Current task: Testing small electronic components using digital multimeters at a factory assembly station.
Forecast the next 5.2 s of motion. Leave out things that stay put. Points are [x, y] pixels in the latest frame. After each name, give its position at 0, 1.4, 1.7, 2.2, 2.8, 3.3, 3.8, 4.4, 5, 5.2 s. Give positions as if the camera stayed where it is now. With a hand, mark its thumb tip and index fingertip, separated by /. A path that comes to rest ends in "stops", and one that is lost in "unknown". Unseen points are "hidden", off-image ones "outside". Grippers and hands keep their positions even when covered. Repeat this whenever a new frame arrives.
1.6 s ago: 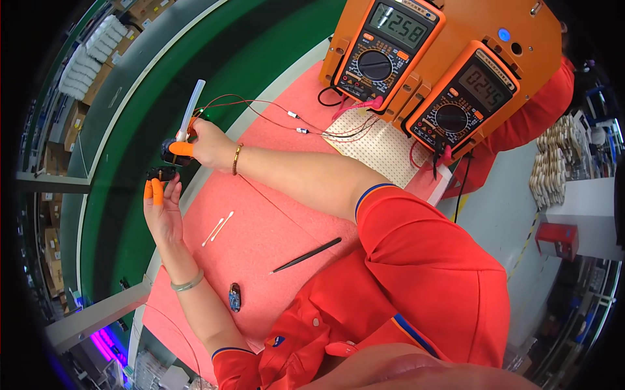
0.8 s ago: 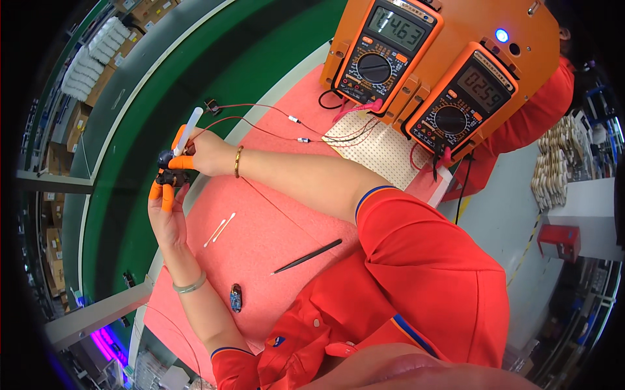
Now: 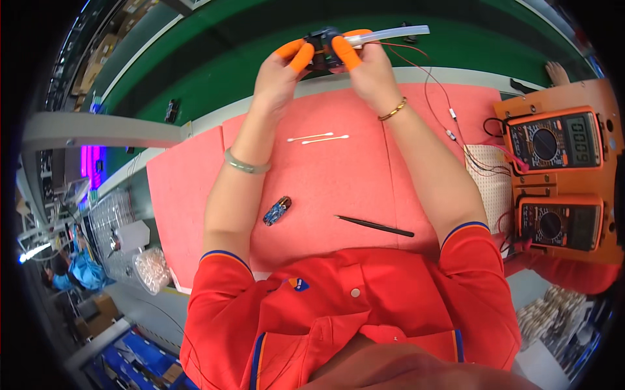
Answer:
black wired test fixture with translucent stick: [337, 45] [372, 32] [347, 39] [342, 38] [339, 43] [341, 50] [336, 76] [336, 78] [328, 66] [344, 46]
small black electronic module: [315, 52] [188, 101] hidden hidden hidden hidden hidden hidden hidden hidden
small black electronic module: hidden hidden [199, 96] [298, 50] [321, 49] [297, 33] [281, 23] [157, 121] hidden hidden
small black electronic module: [409, 31] [409, 31] [409, 31] [409, 31] [409, 31] [409, 31] [409, 31] [310, 49] [200, 66] [296, 43]
left hand: [308, 47]/[310, 42] [265, 50]/[256, 40] [198, 99]/[191, 87] [304, 53]/[304, 39] [309, 53]/[308, 42] [292, 42]/[285, 29] [251, 35]/[261, 12] [304, 42]/[291, 29] [193, 74]/[189, 63] [275, 51]/[273, 37]
right hand: [332, 46]/[335, 43] [380, 32]/[375, 26] [352, 37]/[350, 33] [341, 40]/[342, 37] [336, 42]/[334, 38] [346, 40]/[347, 36] [328, 87]/[331, 69] [337, 89]/[331, 74] [322, 79]/[323, 68] [336, 52]/[338, 44]

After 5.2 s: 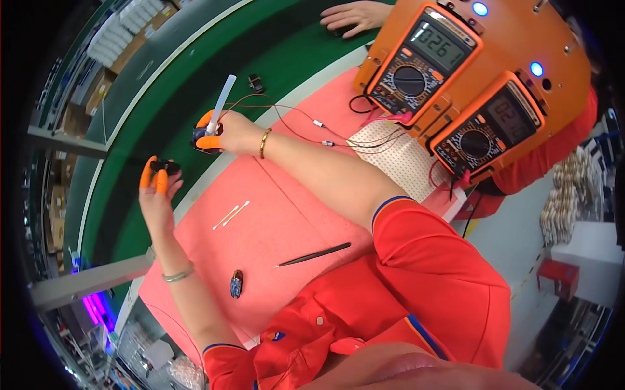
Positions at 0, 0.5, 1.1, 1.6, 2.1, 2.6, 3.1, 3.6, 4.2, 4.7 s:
black wired test fixture with translucent stick: [206, 136] [199, 137] [200, 129] [207, 118] [209, 117] [196, 133] [191, 151] [211, 118] [216, 134] [291, 158]
small black electronic module: [165, 168] [195, 152] [189, 152] [168, 153] [160, 148] [185, 148] [182, 161] [163, 165] [147, 170] hidden
left hand: [167, 171]/[161, 159] [188, 160]/[188, 147] [185, 155]/[185, 146] [170, 159]/[159, 144] [155, 157]/[156, 141] [182, 150]/[182, 140] [184, 165]/[177, 156] [162, 170]/[160, 155] [140, 184]/[149, 150] [186, 138]/[178, 145]
right hand: [202, 147]/[202, 137] [195, 140]/[197, 133] [198, 133]/[194, 124] [208, 113]/[207, 104] [210, 112]/[211, 104] [195, 137]/[197, 128] [189, 159]/[190, 149] [210, 114]/[212, 118] [216, 130]/[216, 130] [285, 147]/[293, 134]

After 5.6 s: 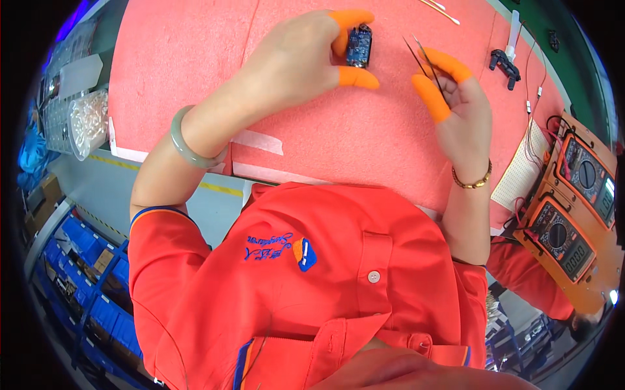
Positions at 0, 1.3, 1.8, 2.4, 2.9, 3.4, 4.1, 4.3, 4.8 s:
blue circuit board module: [358, 47] [371, 52] [381, 48] [378, 52] [382, 50] stops
black tweezers: [431, 75] [414, 75] [411, 69] [421, 69] [420, 68] [421, 66] stops
left hand: [360, 78]/[359, 26] [378, 78]/[382, 26] [393, 90]/[417, 26] [408, 85]/[411, 24] [393, 76]/[388, 24] [399, 76]/[391, 26] [402, 79]/[393, 27] [403, 80]/[393, 28] [397, 80]/[391, 29]
right hand: [421, 84]/[427, 58] [410, 83]/[411, 60] [409, 76]/[410, 54] [416, 75]/[417, 54] [418, 76]/[419, 55] [419, 76]/[420, 54] [416, 73]/[420, 55] stops

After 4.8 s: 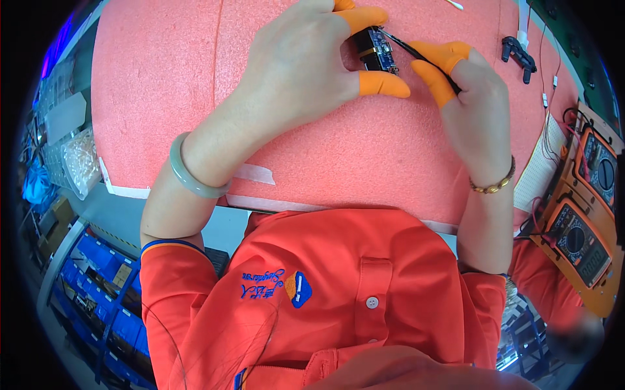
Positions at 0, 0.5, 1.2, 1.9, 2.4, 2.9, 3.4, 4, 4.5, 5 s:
blue circuit board module: [376, 50] [370, 49] [363, 40] [359, 37] [368, 40] [367, 43] [360, 44] [363, 47] [356, 50] [356, 57]
black tweezers: [422, 58] [418, 43] [405, 33] [402, 36] [410, 46] [409, 51] [403, 52] [409, 37] [512, 56] [473, 137]
left hand: [396, 86]/[382, 23] [389, 83]/[380, 21] [394, 77]/[386, 22] [383, 100]/[407, 22] [395, 73]/[369, 18] [382, 74]/[367, 14] [369, 90]/[369, 22] [382, 80]/[390, 26] [345, 77]/[360, 20] [356, 59]/[370, 31]
right hand: [424, 71]/[427, 51] [429, 57]/[419, 39] [421, 40]/[415, 54] [420, 55]/[411, 52] [422, 62]/[413, 42] [418, 63]/[413, 43] [408, 62]/[405, 46] [436, 42]/[428, 26] [521, 72]/[509, 38] [484, 142]/[474, 129]

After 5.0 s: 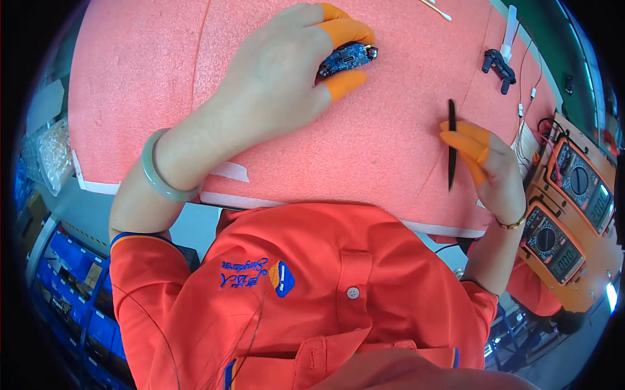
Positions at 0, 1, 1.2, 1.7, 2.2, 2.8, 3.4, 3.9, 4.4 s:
blue circuit board module: [347, 58] [359, 57] [358, 57] [361, 56] [369, 59] [364, 56] [365, 58] [359, 57] [397, 51]
black tweezers: [452, 143] [409, 58] [407, 59] [406, 59] [401, 59] [417, 55] [399, 59] [399, 60] [470, 96]
left hand: [346, 60]/[365, 34] [362, 60]/[375, 43] [358, 61]/[374, 43] [358, 58]/[365, 48] [367, 58]/[361, 51] [362, 60]/[361, 49] [362, 58]/[343, 52] [354, 58]/[348, 50] [383, 52]/outside
right hand: [463, 149]/[454, 136] [432, 78]/[422, 60] [432, 81]/[422, 63] [428, 80]/[423, 68] [423, 68]/[423, 59] [433, 73]/[424, 58] [418, 72]/[416, 57] [412, 80]/[405, 64] [419, 77]/[422, 29]

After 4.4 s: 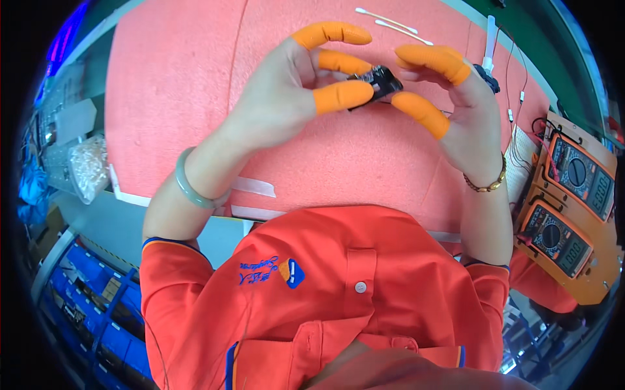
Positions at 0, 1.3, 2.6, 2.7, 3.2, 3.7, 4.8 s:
blue circuit board module: [376, 85] [368, 69] [359, 58] [362, 59] [361, 57] [362, 56] [356, 57]
black tweezers: [441, 110] [414, 73] [382, 55] [383, 54] [387, 53] [387, 52] [402, 61]
left hand: [364, 88]/[367, 38] [386, 77]/[400, 65] [373, 59]/[383, 49] [383, 64]/[396, 53] [376, 61]/[383, 52] [375, 61]/[384, 50] [367, 65]/[376, 48]
right hand: [399, 101]/[396, 62] [418, 83]/[412, 66] [379, 78]/[403, 67] [380, 78]/[403, 65] [372, 77]/[400, 56] [373, 72]/[399, 55] [392, 86]/[405, 62]

